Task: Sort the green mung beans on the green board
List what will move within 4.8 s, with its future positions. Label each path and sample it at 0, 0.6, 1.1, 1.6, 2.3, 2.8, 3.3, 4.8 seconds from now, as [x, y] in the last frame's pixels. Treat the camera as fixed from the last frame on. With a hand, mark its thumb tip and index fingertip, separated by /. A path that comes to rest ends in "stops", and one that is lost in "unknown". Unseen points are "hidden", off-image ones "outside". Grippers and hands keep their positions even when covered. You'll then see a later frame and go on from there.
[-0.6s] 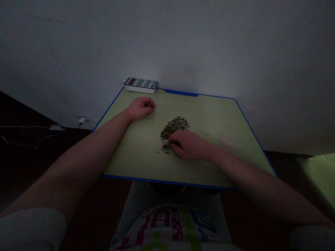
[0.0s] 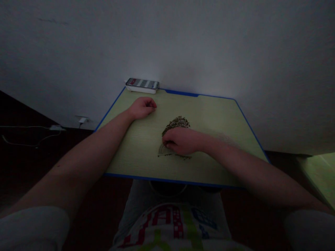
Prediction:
clear plastic protractor: [165, 149] [185, 151] [161, 151] [173, 157] [176, 161] [158, 168] [169, 172] [197, 134]
right hand: [169, 146]/[168, 149] [190, 150]/[191, 154] [166, 148]/[168, 151] [176, 154]/[178, 157] [182, 160]/[183, 163] [161, 162]/[161, 163] [173, 169]/[175, 172] [205, 138]/[201, 138]

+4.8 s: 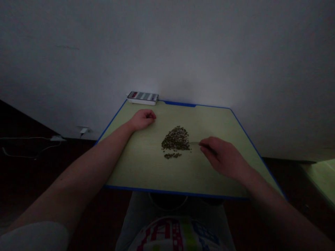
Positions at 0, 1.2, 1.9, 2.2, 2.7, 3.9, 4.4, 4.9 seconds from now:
clear plastic protractor: [196, 144] [173, 167] [181, 162] [186, 160] [180, 156] [208, 153] [193, 161] [196, 152]
right hand: [203, 148]/[199, 147] [178, 176]/[173, 172] [184, 171]/[179, 163] [189, 170]/[184, 164] [183, 164]/[178, 160] [209, 162]/[204, 154] [200, 173]/[191, 162] [199, 161]/[193, 153]

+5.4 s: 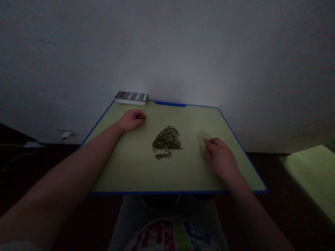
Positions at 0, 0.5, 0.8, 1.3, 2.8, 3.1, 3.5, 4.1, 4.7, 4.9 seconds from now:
clear plastic protractor: [204, 141] [173, 155] [175, 153] [186, 155] [192, 140] [184, 132] [183, 140] [176, 145] stops
right hand: [207, 146]/[202, 140] [178, 165]/[171, 160] [179, 163]/[173, 161] [190, 166]/[183, 159] [186, 137]/[181, 132] [189, 134]/[182, 129] [187, 138]/[180, 134] [177, 143]/[170, 137] [175, 144]/[168, 143] [172, 145]/[166, 144]

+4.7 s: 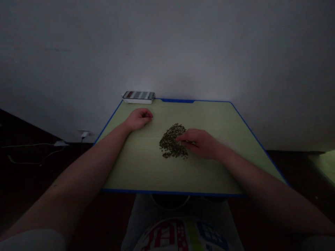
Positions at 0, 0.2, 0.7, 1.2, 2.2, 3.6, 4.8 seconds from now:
clear plastic protractor: [184, 144] [183, 144] [182, 145] [181, 146] [175, 150] [173, 156] [200, 162]
right hand: [182, 143]/[175, 142] [180, 144]/[173, 142] [181, 145]/[175, 142] [185, 147]/[173, 141] [182, 148]/[173, 146] [182, 155]/[173, 154] [208, 164]/[201, 163]

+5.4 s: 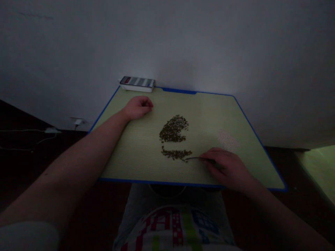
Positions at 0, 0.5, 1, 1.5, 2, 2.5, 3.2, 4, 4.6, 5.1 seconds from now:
clear plastic protractor: [195, 159] [193, 162] [194, 166] [193, 160] [193, 157] [187, 160] [185, 157] [185, 156] [179, 156] [178, 155]
right hand: [207, 162]/[200, 159] [205, 162]/[197, 161] [207, 168]/[198, 166] [205, 164]/[198, 161] [202, 162]/[194, 157] [197, 163]/[190, 159] [194, 160]/[187, 156] [193, 159]/[185, 155] [189, 158]/[181, 155] [187, 157]/[179, 153]

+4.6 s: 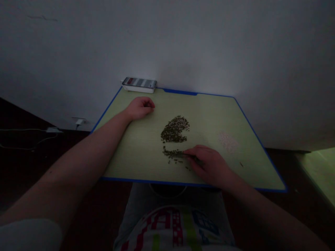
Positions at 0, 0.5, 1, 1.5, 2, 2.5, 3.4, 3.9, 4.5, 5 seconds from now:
clear plastic protractor: [181, 156] [180, 155] [178, 157] [177, 159] [179, 163] [177, 162] [176, 173] [166, 172] [178, 171] [178, 159]
right hand: [190, 158]/[182, 155] [189, 157]/[180, 153] [188, 158]/[179, 155] [186, 160]/[178, 155] [190, 162]/[181, 155] [186, 163]/[179, 154] [186, 175]/[178, 167] [177, 171]/[167, 165] [190, 172]/[179, 165] [186, 161]/[179, 153]

